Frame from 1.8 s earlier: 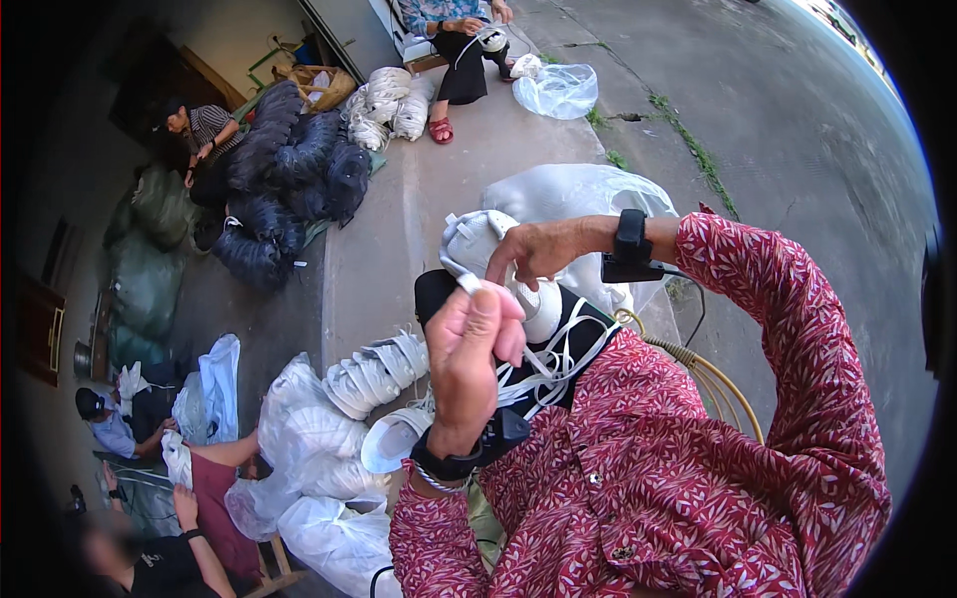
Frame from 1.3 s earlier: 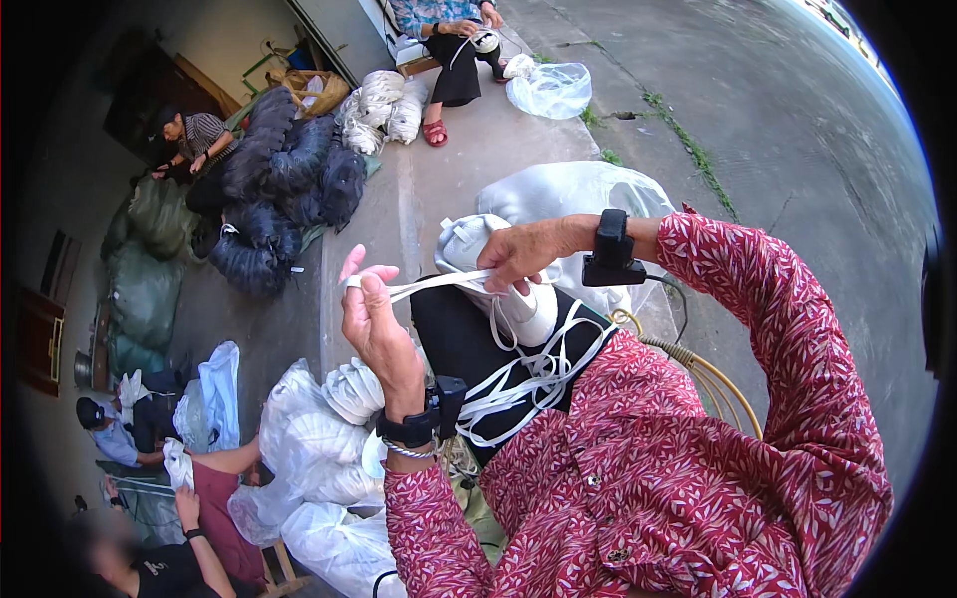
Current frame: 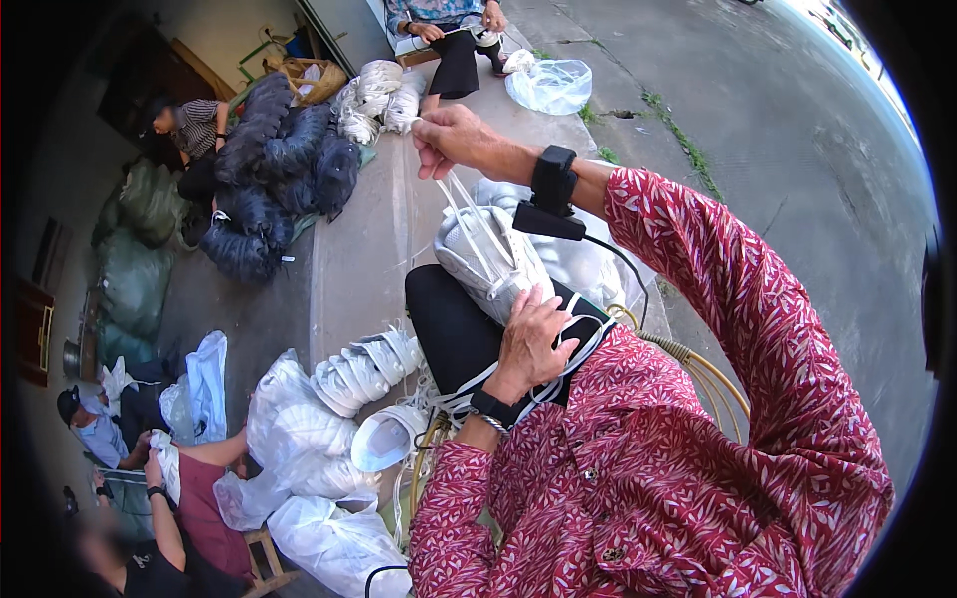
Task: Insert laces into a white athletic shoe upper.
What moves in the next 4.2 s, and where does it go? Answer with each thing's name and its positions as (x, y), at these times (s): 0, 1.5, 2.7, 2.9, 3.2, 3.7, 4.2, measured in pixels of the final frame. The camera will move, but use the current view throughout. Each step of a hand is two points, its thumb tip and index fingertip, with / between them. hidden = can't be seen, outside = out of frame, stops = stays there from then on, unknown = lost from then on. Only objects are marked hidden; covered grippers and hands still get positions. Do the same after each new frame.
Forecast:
white shoelace: (467, 218) (491, 244) (486, 250) (485, 251) (484, 247) (481, 248) (489, 243)
left hand: (571, 340)/(567, 314) (533, 278)/(529, 274) (463, 288)/(446, 275) (461, 301)/(402, 275) (471, 297)/(405, 271) (470, 294)/(405, 267) (474, 291)/(413, 260)
right hand: (410, 128)/(416, 151) (449, 212)/(449, 229) (484, 196)/(477, 206) (484, 196)/(475, 204) (483, 195)/(475, 200) (478, 202)/(475, 203) (485, 195)/(481, 194)

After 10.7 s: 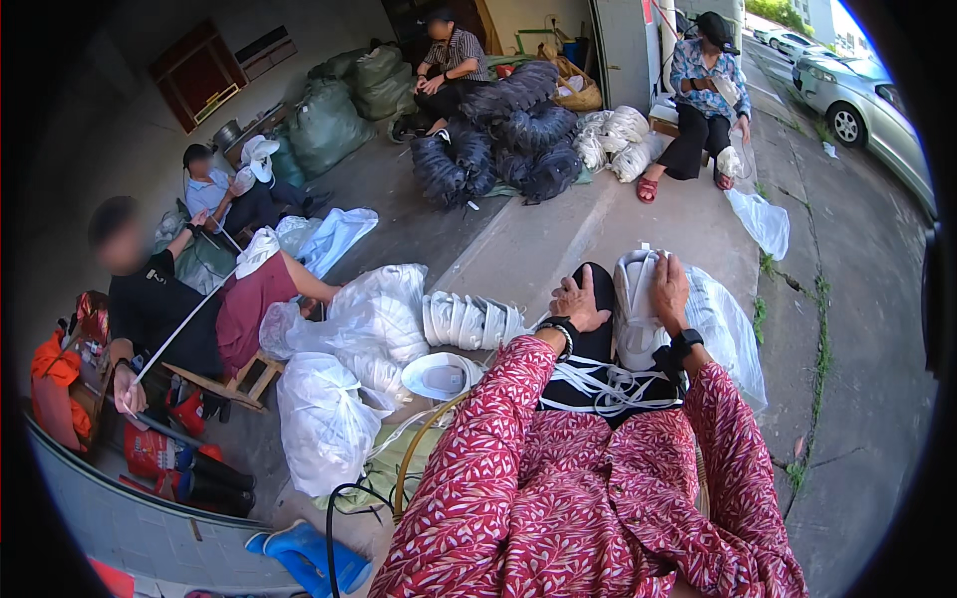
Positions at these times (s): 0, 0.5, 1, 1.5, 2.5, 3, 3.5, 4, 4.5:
left hand: (604, 315)/(582, 265) (599, 314)/(575, 265) (597, 313)/(573, 264) (597, 313)/(572, 264) (596, 313)/(571, 264) (597, 313)/(572, 264) (598, 312)/(573, 263) (596, 315)/(570, 268) (612, 321)/(601, 286)

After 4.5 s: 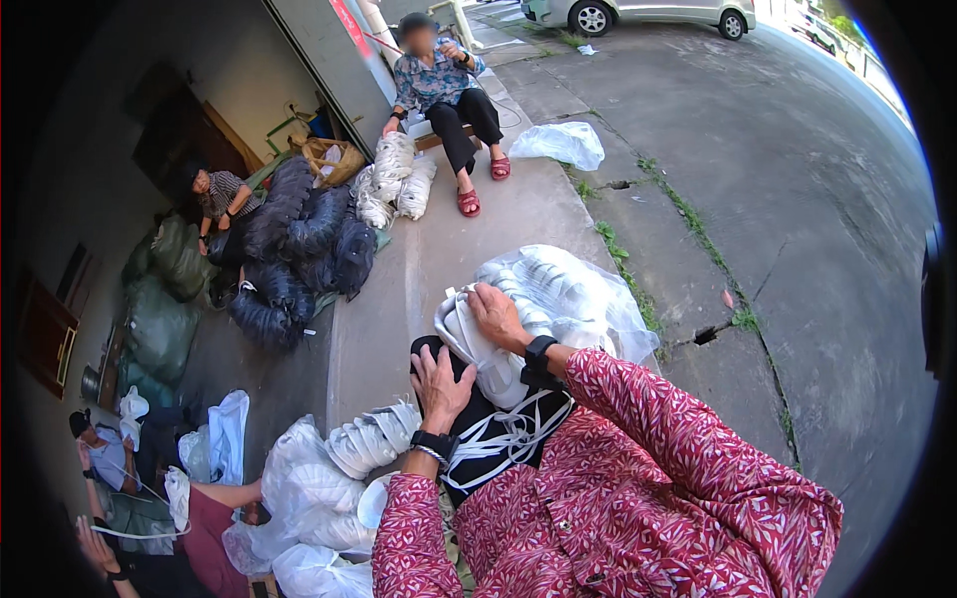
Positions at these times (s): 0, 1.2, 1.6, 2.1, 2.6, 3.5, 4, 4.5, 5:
white shoelace: hidden (469, 328) (469, 328) (468, 329) (483, 321) (482, 314) (457, 302) (430, 297) (445, 313)
left hand: (472, 370)/(443, 346) (480, 395)/(443, 347) unknown

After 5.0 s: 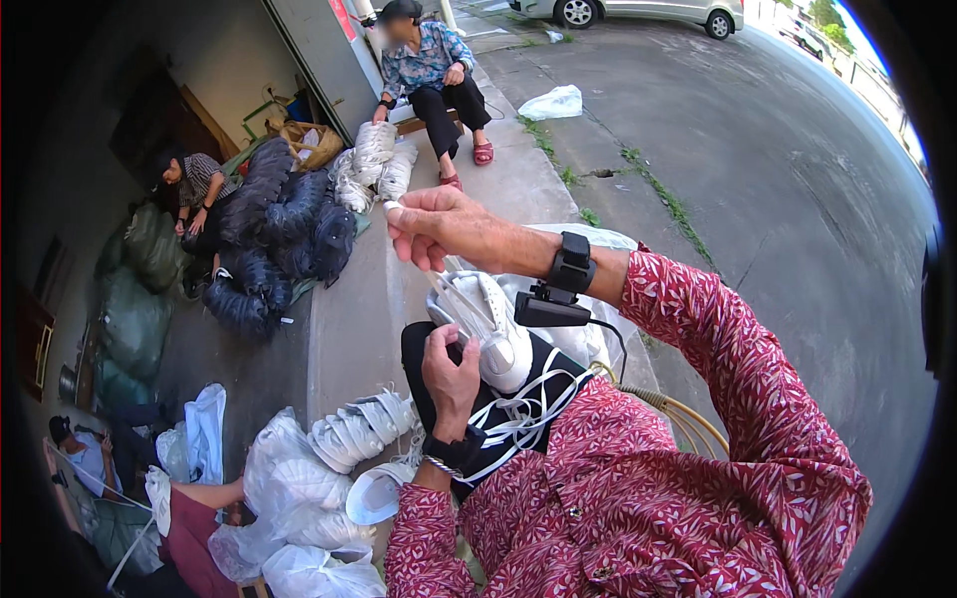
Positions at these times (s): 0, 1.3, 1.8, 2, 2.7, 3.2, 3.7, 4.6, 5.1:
white shoelace: (453, 287) (374, 328) (432, 289) (485, 335) (505, 325) (509, 327) (513, 332) (503, 341) (489, 339)
left hand: (475, 340)/(460, 330) (283, 318)/(305, 317) (285, 390)/(289, 387) (307, 409)/(308, 408) (273, 470)/(275, 477) (261, 522)/(266, 529) (372, 357)/(377, 356) (458, 347)/(459, 354) (463, 341)/(458, 347)
right hand: (390, 208)/(396, 238) (468, 399)/(455, 398) (546, 181)/(535, 180) (596, 162)/(590, 158) (698, 156)/(693, 150) (792, 205)/(787, 199) (799, 265)/(796, 262) (560, 291)/(558, 302) (508, 321)/(513, 331)

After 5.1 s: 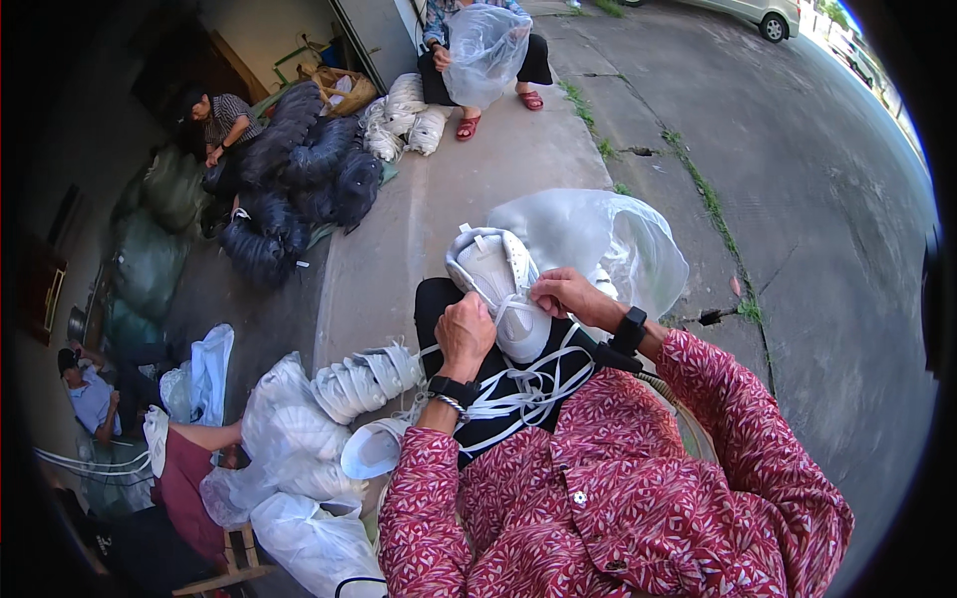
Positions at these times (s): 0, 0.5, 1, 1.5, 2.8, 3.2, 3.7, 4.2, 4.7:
white shoelace: (511, 305) (515, 301) (507, 317) (518, 314) (530, 309) (532, 305) (496, 300) (491, 306) (461, 298)
left hand: (484, 303)/(478, 309) (490, 302)/(484, 305) (485, 305)/(490, 287) (486, 301)/(491, 291) (521, 288)/(525, 294) (531, 284)/(528, 286) (463, 293)/(457, 288) (454, 269)/(449, 268) (408, 304)/(402, 300)
right hand: (534, 289)/(537, 300) (532, 282)/(539, 278) (500, 284)/(489, 279) (507, 293)/(496, 285) (540, 287)/(524, 277) (538, 291)/(535, 281) (524, 289)/(533, 284) (514, 286)/(522, 281) (509, 280)/(497, 277)

